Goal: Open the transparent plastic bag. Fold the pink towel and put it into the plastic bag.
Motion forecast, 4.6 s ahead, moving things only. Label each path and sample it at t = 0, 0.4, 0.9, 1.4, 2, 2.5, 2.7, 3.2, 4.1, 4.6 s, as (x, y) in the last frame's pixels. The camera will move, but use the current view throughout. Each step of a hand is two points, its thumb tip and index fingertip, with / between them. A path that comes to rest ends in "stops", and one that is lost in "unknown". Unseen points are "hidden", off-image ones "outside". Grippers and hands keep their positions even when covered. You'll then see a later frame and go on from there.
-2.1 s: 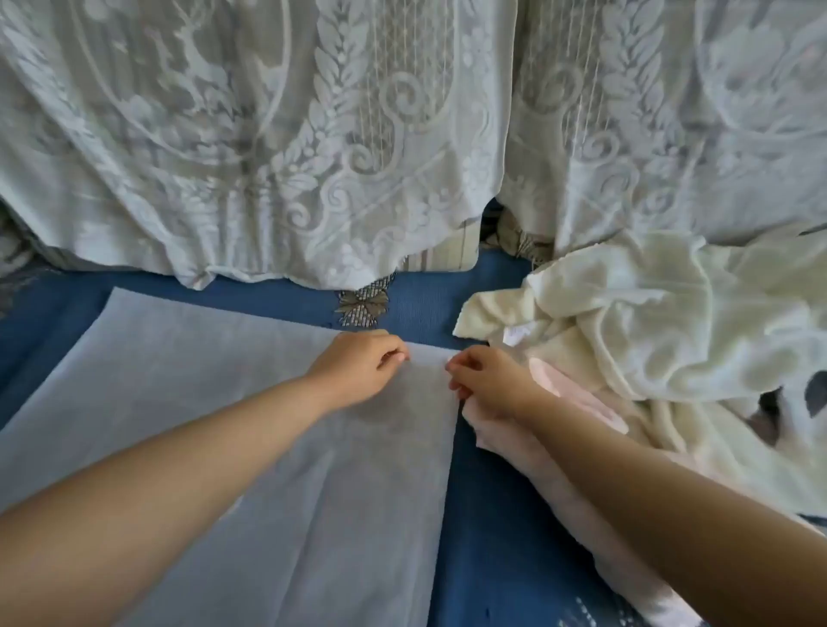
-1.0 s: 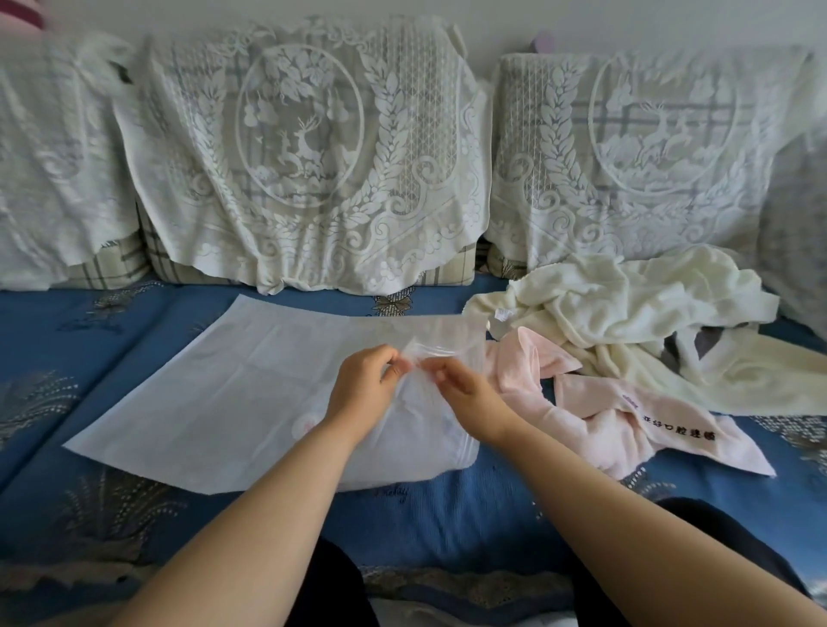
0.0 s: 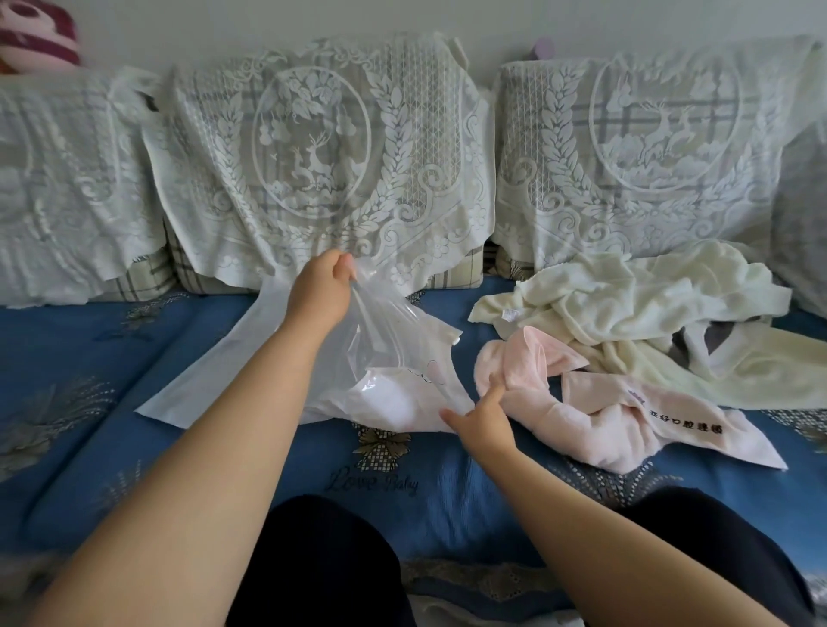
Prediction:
transparent plastic zip bag: (310, 362) (283, 362) (317, 361) stops
pink towel: (601, 414) (601, 414) (604, 408) (582, 421) (551, 421) (569, 400) (554, 414) (603, 412) (555, 424) (536, 429)
left hand: (342, 253)/(348, 274) (349, 274)/(325, 254) (459, 348)/(450, 330) (517, 428)/(518, 391) (475, 384)/(469, 378) (493, 398)/(481, 404) (510, 386)/(505, 393) (484, 373)/(481, 373) (495, 363)/(489, 362) (543, 397)/(547, 381)
right hand: (443, 410)/(478, 389) (432, 398)/(462, 364) (505, 371)/(500, 362) (540, 438)/(537, 421) (567, 403)/(582, 355) (676, 317)/(662, 323) (562, 380)/(553, 350) (642, 344)/(622, 352) (621, 363)/(618, 379) (550, 385)/(539, 402)

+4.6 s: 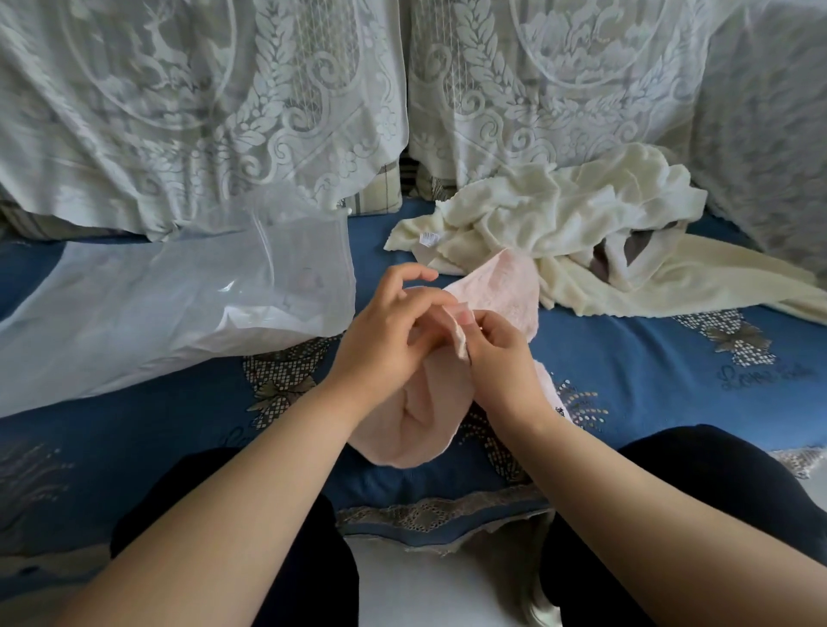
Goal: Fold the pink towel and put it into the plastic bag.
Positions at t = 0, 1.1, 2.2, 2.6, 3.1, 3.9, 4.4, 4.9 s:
pink towel: (446, 362) (439, 358) (492, 331) (518, 295) (539, 328) (506, 372) (513, 374) (513, 364)
left hand: (447, 325)/(452, 306) (450, 313)/(407, 321) (414, 187)/(324, 216) (337, 171)/(329, 261) (398, 285)/(414, 288) (413, 289)/(386, 272) (382, 389)/(396, 396) (388, 380)/(372, 388)
right hand: (456, 310)/(446, 331) (418, 323)/(430, 324) (668, 190)/(642, 206) (700, 165)/(657, 188) (717, 239)/(684, 246) (594, 287)/(617, 263) (609, 391)/(652, 407) (628, 427)/(649, 402)

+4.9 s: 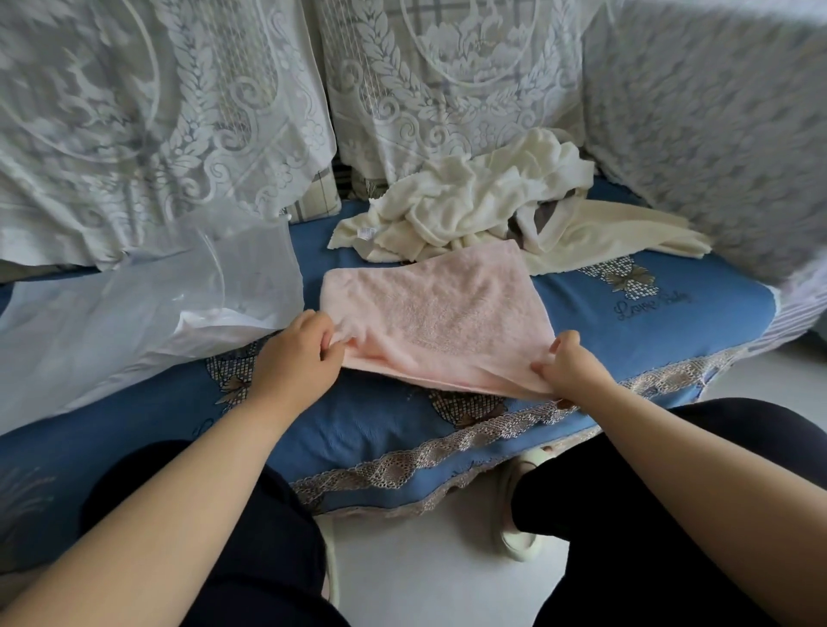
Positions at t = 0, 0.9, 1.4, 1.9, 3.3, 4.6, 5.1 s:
pink towel: (439, 321) (437, 341) (379, 352) (379, 356) (374, 321) (377, 333) (375, 318)
left hand: (333, 347)/(317, 351) (417, 411)/(421, 358) (294, 291)/(337, 313) (343, 337)/(353, 304) (317, 306)/(350, 319) (332, 334)/(304, 322) (341, 352)/(330, 325)
right hand: (543, 360)/(560, 339) (532, 363)/(548, 372) (396, 321)/(396, 306) (356, 337)/(369, 329) (397, 303)/(415, 314) (398, 397)/(374, 341) (418, 336)/(414, 308)

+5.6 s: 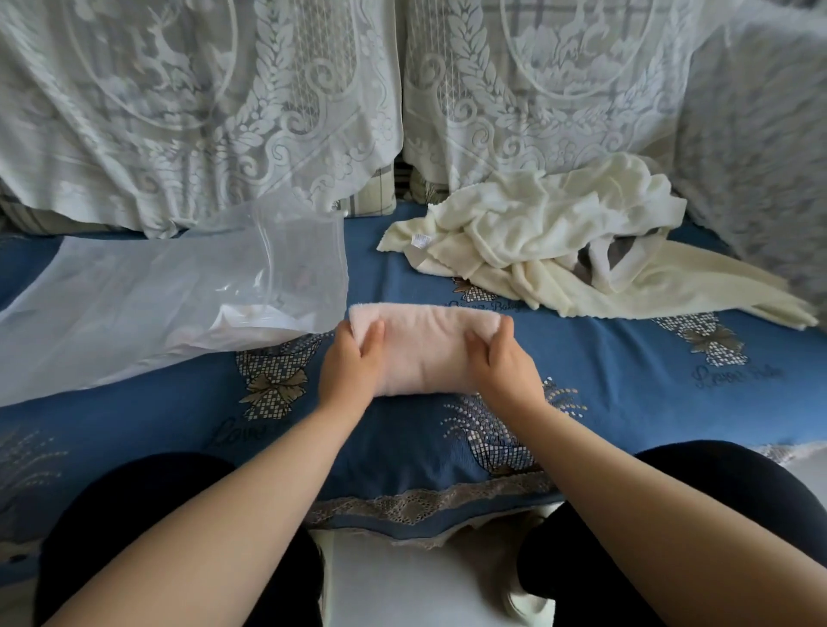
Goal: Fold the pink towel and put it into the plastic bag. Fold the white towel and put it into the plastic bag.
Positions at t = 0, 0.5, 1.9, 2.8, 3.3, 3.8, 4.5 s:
transparent plastic zip bag: (168, 300) (168, 300) (116, 297) (114, 300) (157, 301) stops
pink towel: (424, 349) (428, 354) (336, 281) (220, 270) stops
white towel: (517, 220) (517, 220) (517, 220) (517, 220) (525, 220) (468, 234) (428, 294)
left hand: (377, 324)/(364, 335) (386, 325)/(364, 350) (246, 290)/(230, 247) (297, 281)/(263, 235) (417, 274)/(417, 266) (446, 257)/(416, 218) (341, 259)/(335, 266)
right hand: (472, 337)/(492, 343) (450, 318)/(461, 342) (340, 256)/(355, 270) (371, 287)/(358, 284) (484, 262)/(511, 249) (470, 199)/(469, 208) (492, 223)/(502, 243)

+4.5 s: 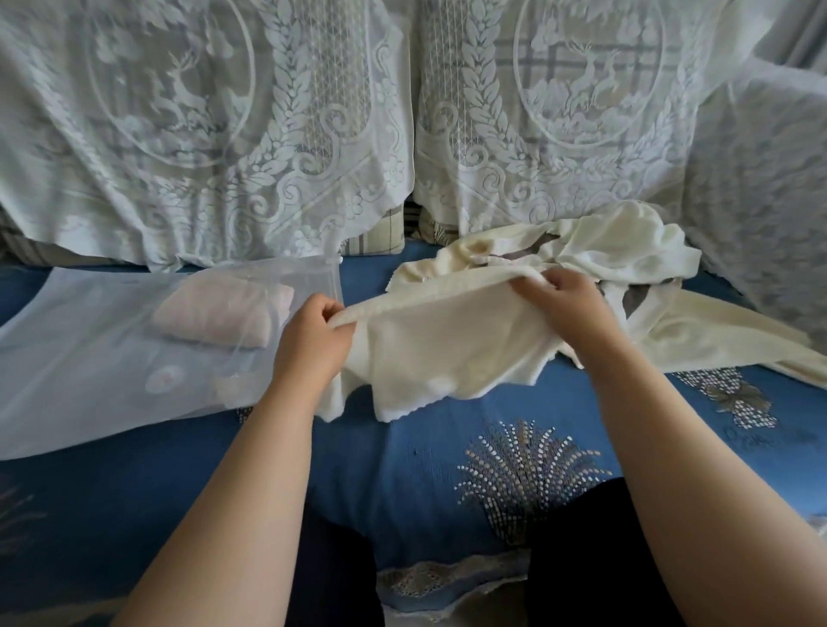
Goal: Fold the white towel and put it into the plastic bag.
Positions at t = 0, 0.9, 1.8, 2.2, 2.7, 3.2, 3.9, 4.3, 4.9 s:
white towel: (439, 343) (442, 376) (450, 403) (451, 390) (455, 401) (453, 403) (440, 385) (410, 416) (435, 390)
left hand: (353, 311)/(347, 318) (386, 330)/(387, 324) (437, 339)/(449, 321) (416, 333)/(398, 361) (442, 317)/(457, 314) (435, 304)/(453, 322) (375, 282)/(386, 297) (336, 273)/(346, 292) (346, 281)/(347, 270)
right hand: (512, 278)/(522, 298) (508, 305)/(509, 318) (465, 341)/(447, 325) (476, 297)/(472, 303) (448, 318)/(448, 321) (435, 326)/(455, 329) (423, 387)/(477, 384) (456, 390)/(522, 395) (517, 364)/(548, 365)

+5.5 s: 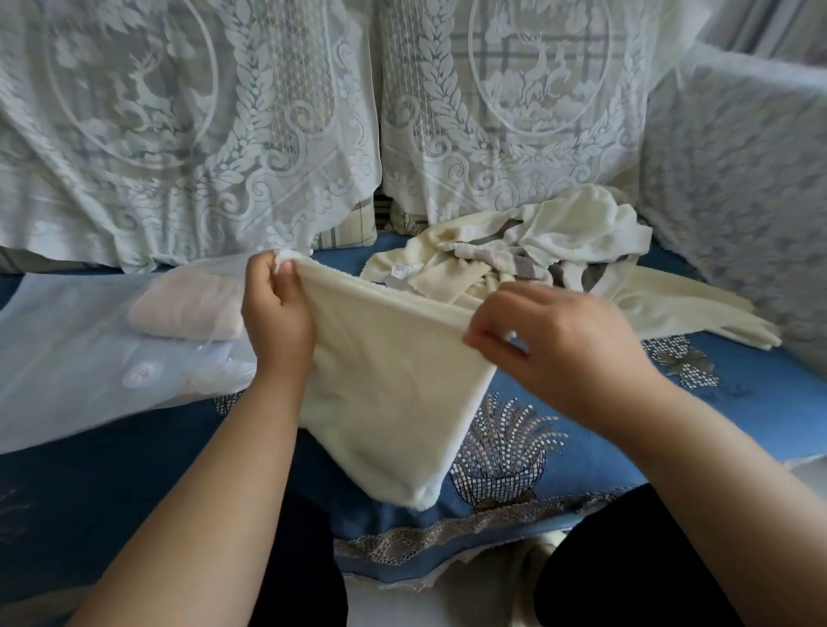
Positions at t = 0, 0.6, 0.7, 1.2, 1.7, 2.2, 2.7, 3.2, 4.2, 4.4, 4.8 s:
white towel: (388, 381) (413, 375) (413, 395) (417, 314) (419, 418) (420, 412) (419, 422) (420, 417) (420, 385) (421, 380) (424, 373)
left hand: (283, 261)/(291, 263) (311, 253)/(318, 264) (318, 272)/(317, 292) (335, 327)/(333, 334) (389, 374)/(378, 370) (385, 371)/(380, 346) (369, 338)/(348, 339) (360, 341)/(360, 325) (363, 397)/(363, 396) (367, 373)/(365, 368) (392, 381)/(399, 353)
right hand: (461, 337)/(473, 339) (512, 284)/(507, 297) (503, 280)/(503, 285) (500, 346)/(504, 345) (480, 357)/(497, 357) (461, 309)/(466, 324) (454, 311)/(475, 322) (459, 329)/(466, 304) (487, 382)/(494, 397) (491, 376)/(494, 388) (463, 368)/(479, 341)

